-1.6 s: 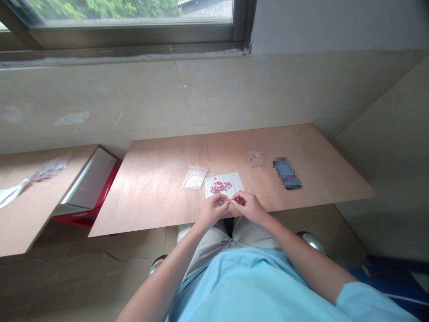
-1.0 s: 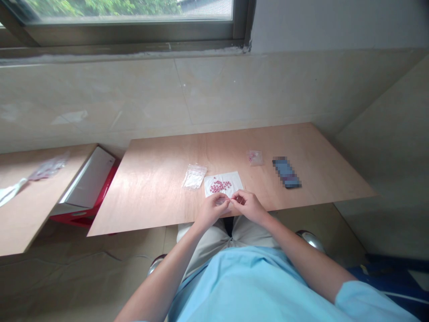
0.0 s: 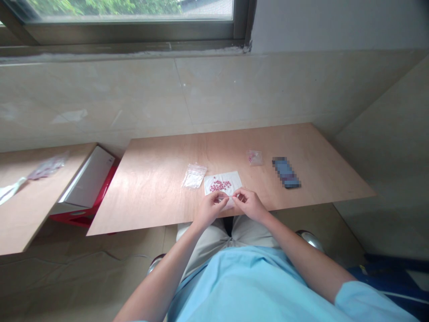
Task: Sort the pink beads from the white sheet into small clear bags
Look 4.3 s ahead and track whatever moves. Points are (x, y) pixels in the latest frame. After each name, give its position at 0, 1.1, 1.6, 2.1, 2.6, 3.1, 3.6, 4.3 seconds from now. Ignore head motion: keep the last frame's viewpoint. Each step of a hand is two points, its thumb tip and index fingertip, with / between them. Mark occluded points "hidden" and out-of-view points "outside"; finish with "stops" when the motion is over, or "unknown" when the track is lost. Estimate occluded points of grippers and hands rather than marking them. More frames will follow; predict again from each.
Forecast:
small clear zip bag with pink beads: (229, 203) (228, 204) (228, 204) (228, 204) (229, 204) (227, 204) (226, 200) (253, 154)
left hand: (229, 198)/(228, 199) (229, 198)/(229, 200) (228, 197)/(228, 198) (230, 199)/(229, 201) (229, 197)/(230, 200) (227, 196)/(228, 199) (220, 193)/(218, 189) (223, 198)/(225, 199)
right hand: (234, 198)/(234, 200) (232, 200)/(232, 201) (232, 198)/(232, 200) (232, 200)/(231, 202) (232, 199)/(232, 200) (231, 199)/(230, 199) (226, 200)/(226, 200) (258, 154)/(259, 153)

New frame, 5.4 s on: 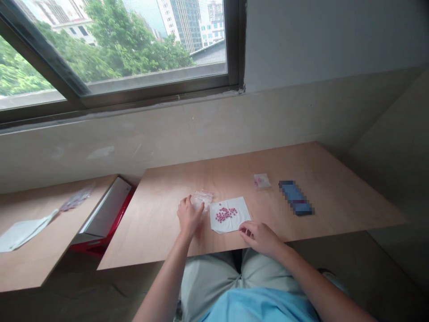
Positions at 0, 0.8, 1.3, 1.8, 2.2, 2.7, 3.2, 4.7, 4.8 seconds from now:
small clear zip bag: (199, 201) (232, 248) (230, 247) (228, 246) (219, 233) (223, 230) (219, 233) (223, 234) (223, 234)
left hand: (202, 202)/(192, 195) (233, 254)/(240, 243) (236, 264)/(246, 251) (227, 245)/(228, 240) (220, 231)/(219, 229) (226, 231)/(226, 229) (227, 224)/(227, 224) stops
right hand: (243, 234)/(240, 235) (240, 259)/(229, 257) (237, 276)/(231, 268) (237, 253)/(227, 250) (238, 221)/(232, 214) (240, 219)/(237, 218) (238, 212)/(238, 213) (239, 219)/(238, 219) (239, 219)/(237, 218)

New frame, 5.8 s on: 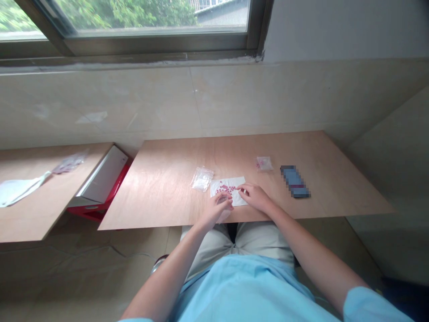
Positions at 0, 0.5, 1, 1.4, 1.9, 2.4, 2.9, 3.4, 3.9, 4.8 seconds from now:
right hand: (240, 192)/(236, 190) (235, 198)/(233, 196) (233, 192)/(232, 193) (234, 193)/(231, 193) (240, 194)/(236, 189) (237, 194)/(235, 195) (231, 197)/(229, 196) (239, 194)/(234, 186) (238, 192)/(236, 188) (236, 186)/(235, 187)

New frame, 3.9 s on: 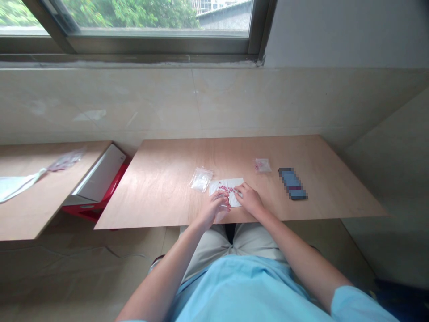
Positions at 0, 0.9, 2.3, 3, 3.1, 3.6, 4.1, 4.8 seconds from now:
left hand: (227, 199)/(228, 196) (231, 203)/(232, 200) (232, 204)/(232, 200) (234, 205)/(233, 202) (235, 206)/(232, 204) (235, 203)/(230, 202) (228, 200)/(229, 196) (226, 198)/(228, 194)

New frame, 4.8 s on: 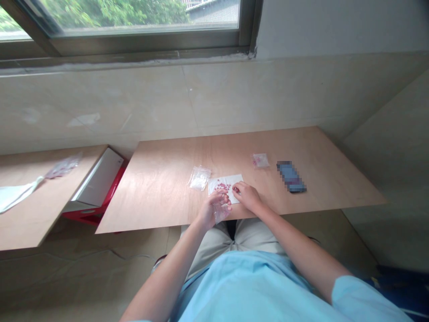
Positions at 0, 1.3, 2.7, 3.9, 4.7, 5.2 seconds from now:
small clear zip bag: (222, 209) (224, 207) (225, 203) stops

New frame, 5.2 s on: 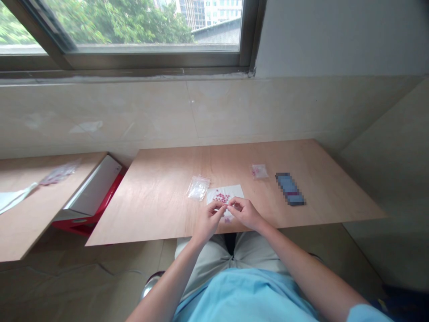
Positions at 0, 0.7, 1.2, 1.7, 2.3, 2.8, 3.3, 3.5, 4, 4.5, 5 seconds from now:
small clear zip bag: (227, 215) (223, 216) (223, 209) (257, 164) (259, 169) stops
small clear zip bag: hidden hidden hidden hidden (199, 184) (210, 195) (226, 215) (224, 216) (216, 212) (216, 212) (216, 207)
left hand: (226, 206)/(228, 208) (224, 205)/(224, 202) (223, 204)/(215, 192) (221, 207)/(217, 193) (206, 190)/(196, 186) (216, 197)/(213, 188) (229, 222)/(230, 207) (227, 221)/(230, 205) (220, 214)/(221, 203) (218, 211)/(218, 205) (219, 209)/(217, 203)
right hand: (228, 207)/(228, 209) (228, 204)/(230, 209) (224, 210)/(225, 211) (261, 162)/(259, 163) (255, 194)/(253, 190) (244, 196)/(241, 195) (229, 219)/(225, 216) (227, 218)/(222, 216) (234, 198)/(230, 197) (230, 196)/(229, 197) (219, 201)/(217, 201)

